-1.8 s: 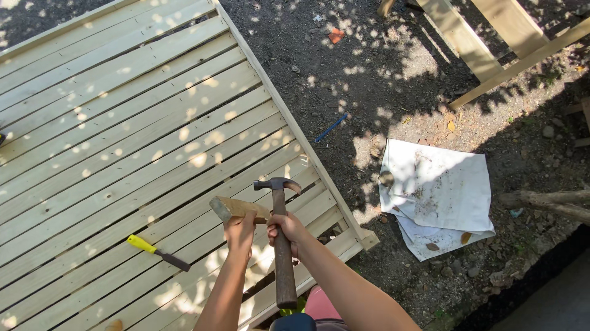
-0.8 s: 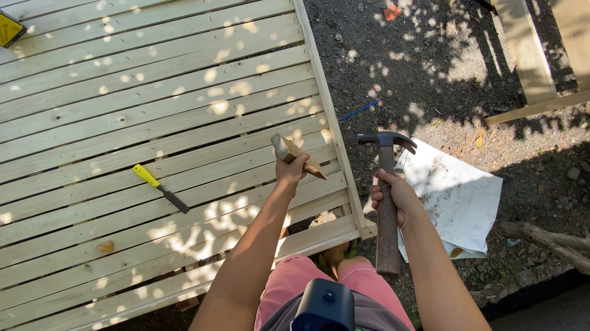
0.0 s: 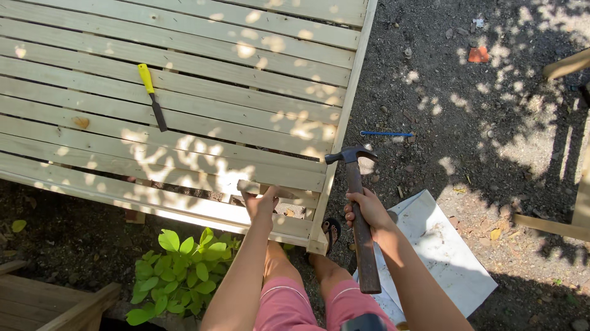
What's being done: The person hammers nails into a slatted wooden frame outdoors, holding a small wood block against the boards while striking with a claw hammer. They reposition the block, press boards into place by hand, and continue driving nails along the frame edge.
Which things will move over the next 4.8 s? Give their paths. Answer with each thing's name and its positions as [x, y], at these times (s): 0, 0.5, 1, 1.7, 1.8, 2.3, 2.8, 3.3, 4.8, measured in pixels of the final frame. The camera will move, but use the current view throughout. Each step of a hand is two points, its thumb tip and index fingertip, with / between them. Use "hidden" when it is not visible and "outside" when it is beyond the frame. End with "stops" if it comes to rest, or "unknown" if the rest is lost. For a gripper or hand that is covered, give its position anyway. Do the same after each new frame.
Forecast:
claw hammer with wooden handle: [359, 211] [344, 222] [350, 229] [336, 228] [339, 220] [340, 220] [329, 171] [318, 140] [327, 154]
tapered wood block: [272, 192] [273, 203] [293, 183] [307, 177] [310, 175] [302, 173] [277, 171] [276, 165] [272, 149]
long pale wooden slat: [143, 171] [143, 171] [143, 171] [143, 171] [143, 171] [143, 171] [143, 171] [143, 171] [181, 174]
left hand: [278, 185]/[251, 180] [281, 202]/[260, 194] [312, 183]/[292, 176] [321, 185]/[309, 174] [320, 184]/[310, 174] [317, 183]/[298, 172] [294, 170]/[280, 161] [291, 162]/[271, 150] [252, 138]/[249, 143]
right hand: [349, 194]/[350, 193] [336, 214]/[336, 209] [341, 225]/[344, 225] [327, 223]/[338, 213] [331, 222]/[341, 211] [332, 216]/[334, 220] [325, 170]/[328, 152] [312, 144]/[306, 126] [281, 205]/[306, 184]

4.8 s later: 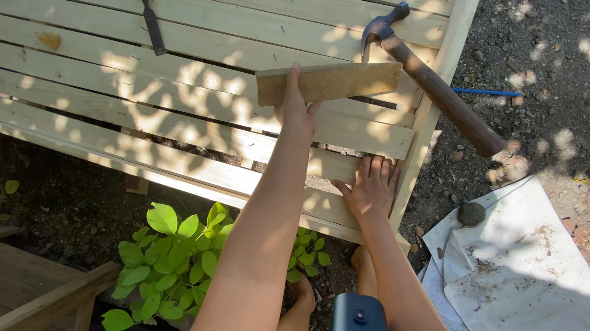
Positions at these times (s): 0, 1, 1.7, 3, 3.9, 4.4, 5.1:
long pale wooden slat: [194, 131] [144, 121] [240, 142] [244, 138] [258, 140] [262, 135] [268, 136]
left hand: [297, 60]/[288, 80] [320, 177]/[331, 146] [335, 163]/[336, 153] [334, 174]/[332, 165] [335, 176]/[330, 176] [337, 165]/[330, 169] [332, 160]/[326, 157]
right hand: [329, 178]/[369, 149] [355, 183]/[361, 152] [336, 180]/[355, 157] [343, 162]/[348, 166] [341, 173]/[343, 183] [341, 170]/[344, 175] [343, 162]/[347, 161]

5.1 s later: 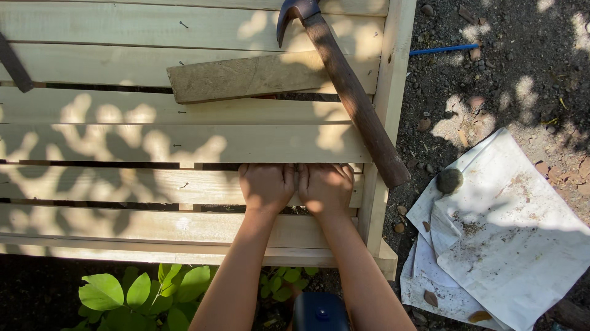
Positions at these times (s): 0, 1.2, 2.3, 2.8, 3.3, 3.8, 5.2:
long pale wooden slat: [175, 186] [166, 193] [67, 171] [80, 168] [80, 167] [175, 179] [169, 182]
left hand: [291, 163]/[284, 159] [289, 180]/[281, 190] [289, 180]/[280, 162] [289, 173]/[280, 153] [295, 151]/[288, 149] [289, 152]/[281, 165] [287, 154]/[279, 163]
right hand: [303, 165]/[308, 160] [306, 177]/[312, 189] [307, 154]/[319, 164] [310, 150]/[320, 163] [308, 147]/[317, 161] [303, 158]/[310, 170] [304, 163]/[309, 166]

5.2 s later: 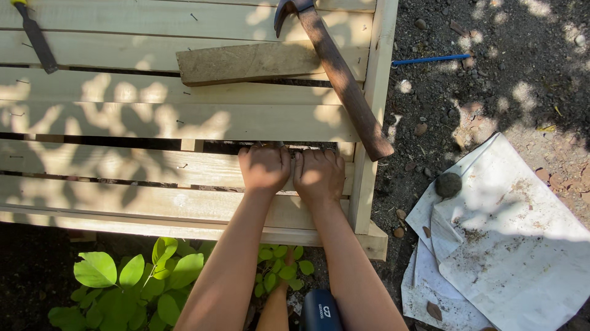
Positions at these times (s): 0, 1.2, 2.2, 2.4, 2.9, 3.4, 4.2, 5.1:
long pale wooden slat: [171, 166] [190, 172] [182, 167] [191, 168] [203, 177] [190, 176] [174, 176] [184, 172]
left hand: [285, 148]/[277, 158] [291, 147]/[286, 165] [292, 139]/[287, 154] [292, 142]/[285, 159] [289, 154]/[282, 172] [286, 153]/[282, 173] [295, 161]/[289, 156] [296, 150]/[289, 161]
right hand: [300, 154]/[305, 160] [301, 158]/[303, 170] [302, 146]/[305, 162] [303, 147]/[305, 167] [300, 156]/[302, 173] [300, 159]/[303, 175] [294, 154]/[298, 158] [299, 170]/[309, 160]

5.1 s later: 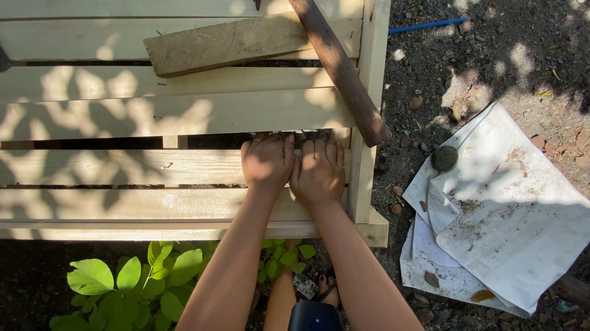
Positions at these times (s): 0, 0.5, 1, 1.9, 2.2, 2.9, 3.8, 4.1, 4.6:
claw hammer with wooden handle: [332, 53] [332, 53] [332, 53] [401, 162] [374, 205] [393, 233] [357, 239] [355, 234] [382, 244]
long pale wooden slat: [171, 167] [206, 189] [188, 167] [86, 142] [83, 140] [95, 145] [134, 158] [127, 155] [108, 152]
left hand: [289, 134]/[283, 146] [286, 134]/[277, 155] [287, 139]/[281, 156] [301, 140]/[296, 156] [300, 138]/[296, 154] [299, 139]/[294, 156] [293, 138]/[286, 155] stops
right hand: [295, 155]/[304, 144] [295, 153]/[304, 145] [298, 159]/[305, 146] [396, 209]/[396, 188] [369, 248]/[382, 231] [389, 272]/[399, 262] [333, 270]/[339, 266] [332, 269]/[342, 267] [350, 275]/[358, 266]

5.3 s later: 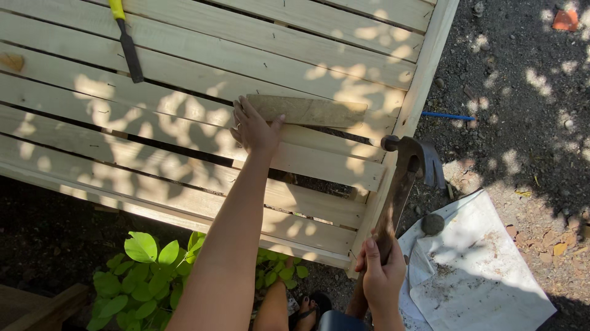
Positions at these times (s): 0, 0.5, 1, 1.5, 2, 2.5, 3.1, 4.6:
claw hammer with wooden handle: [390, 219] [390, 221] [413, 230] [413, 234] [405, 233] [397, 222] [395, 215] [393, 218]
tapered wood block: [304, 111] [317, 125] [312, 178] [347, 179] [342, 153] [337, 172] [337, 175] [298, 137]
long pale wooden slat: [173, 165] [173, 165] [173, 165] [173, 165] [173, 165] [173, 165] [173, 165] [202, 186]
left hand: [283, 115]/[242, 91] [292, 137]/[268, 124] [316, 183]/[304, 160] [364, 195]/[354, 165] [370, 158]/[335, 145] [361, 170]/[336, 153] [365, 171]/[338, 154] [337, 193]/[331, 190]
right hand: [372, 241]/[369, 235] [378, 238]/[374, 235] [401, 243]/[397, 244] [404, 257]/[400, 250] [397, 251]/[390, 251] [391, 232]/[382, 237] [390, 232]/[384, 237] [381, 233]/[387, 227]

